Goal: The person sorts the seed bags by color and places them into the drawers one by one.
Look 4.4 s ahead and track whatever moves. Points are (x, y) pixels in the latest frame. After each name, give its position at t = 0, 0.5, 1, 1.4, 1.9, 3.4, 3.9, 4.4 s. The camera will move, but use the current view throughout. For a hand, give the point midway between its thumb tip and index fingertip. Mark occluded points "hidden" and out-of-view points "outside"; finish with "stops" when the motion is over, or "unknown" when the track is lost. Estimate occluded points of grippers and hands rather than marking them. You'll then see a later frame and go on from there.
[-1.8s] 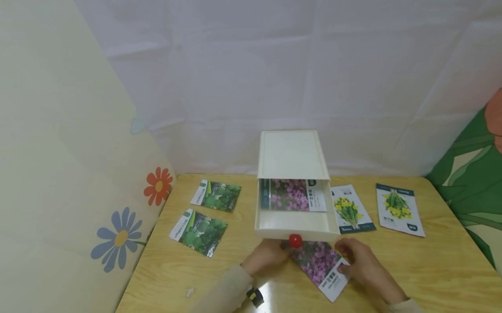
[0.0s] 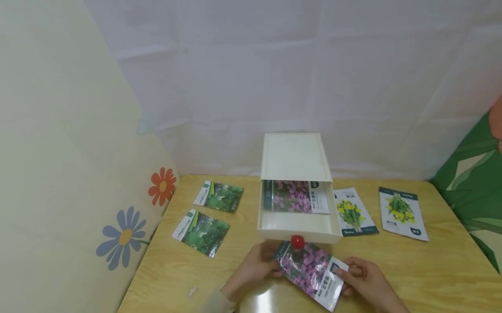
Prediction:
pink flower seed packet: (311, 272) (307, 275) (306, 276) (303, 280) (302, 282) (305, 283) (307, 279) (305, 267)
left hand: (284, 259) (279, 267) (278, 271) (276, 268) (272, 273) (266, 277) (266, 271) (263, 260)

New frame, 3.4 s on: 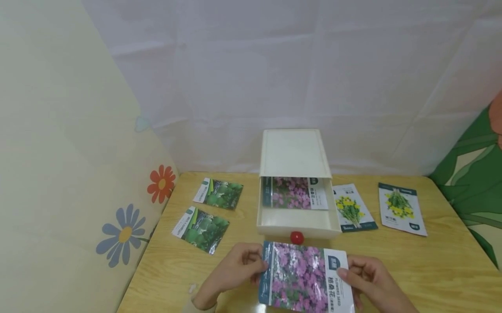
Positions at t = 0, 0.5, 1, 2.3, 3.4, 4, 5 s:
pink flower seed packet: (304, 279) (306, 276) (304, 264) (305, 214) (300, 199) (299, 201) (296, 206)
left hand: (265, 274) (265, 268) (263, 257) (269, 233) (268, 218) (267, 215) (263, 219)
right hand: (343, 274) (346, 271) (345, 262) (347, 237) (339, 220) (339, 218) (343, 226)

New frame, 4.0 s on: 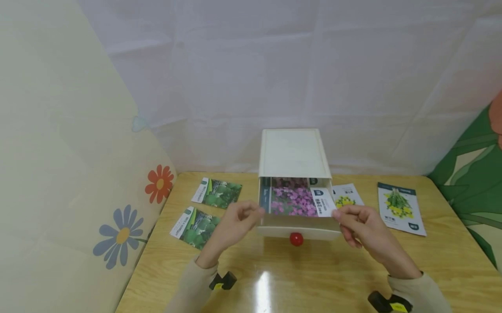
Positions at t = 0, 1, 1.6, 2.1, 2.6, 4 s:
left hand: (266, 216) (263, 221) (260, 203) (261, 191) (265, 177) (267, 172)
right hand: (339, 219) (343, 227) (336, 241) (311, 253) (303, 247) (301, 236)

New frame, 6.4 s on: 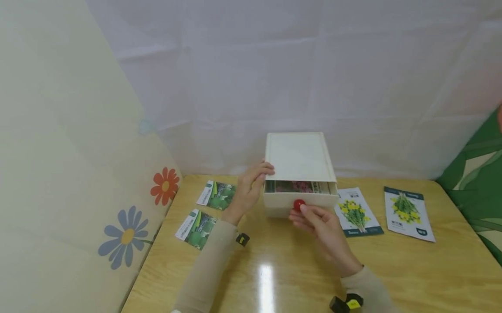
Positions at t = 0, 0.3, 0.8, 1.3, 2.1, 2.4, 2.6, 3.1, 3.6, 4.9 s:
white drawer with red knob: (283, 210) (283, 210) (283, 210) (283, 210) (283, 210) (283, 210) (283, 210) (283, 210) (295, 203) (297, 204)
right hand: (302, 207) (302, 205) (301, 199) (301, 196) (301, 193) (301, 193) (301, 194) (303, 203) stops

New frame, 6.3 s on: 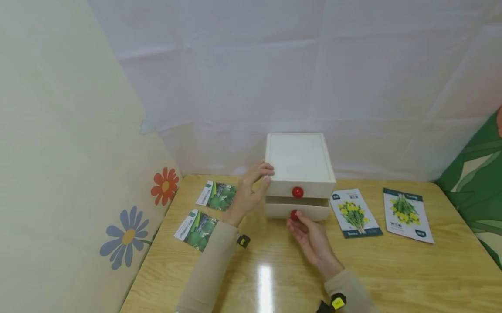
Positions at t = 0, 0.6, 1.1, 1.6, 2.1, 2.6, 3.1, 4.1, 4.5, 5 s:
white drawer with red knob: (297, 208) (298, 212) (299, 216) (299, 220) (299, 221) (299, 222) (299, 225) (299, 229) stops
left hand: (274, 177) (274, 177) (275, 177) (274, 177) (274, 177) (273, 177) (273, 177) (273, 177) (268, 178) (240, 193)
right hand: (300, 214) (299, 226) (301, 234) (301, 243) (301, 247) (301, 251) (300, 256) (294, 270) (280, 274) (257, 276)

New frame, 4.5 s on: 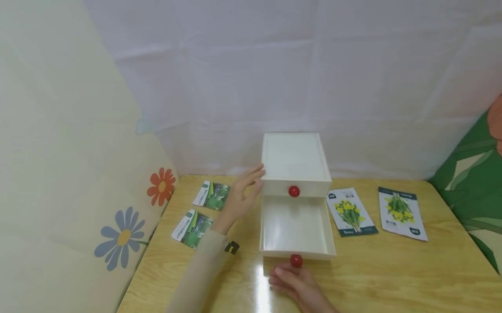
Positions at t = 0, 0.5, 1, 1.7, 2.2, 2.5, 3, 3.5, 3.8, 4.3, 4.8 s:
green seed packet: (194, 229) (194, 229) (194, 229) (194, 229) (203, 235) (202, 235) (203, 237) (201, 243) stops
left hand: (265, 178) (237, 193) (214, 204) (190, 218) (183, 229) (182, 234) (180, 234) (184, 238) (183, 239) (179, 235) (174, 234)
right hand: (277, 272) (254, 275) (238, 266) (229, 244) (224, 234) (221, 233) (221, 235) (220, 238) (220, 238) (220, 239) (218, 234)

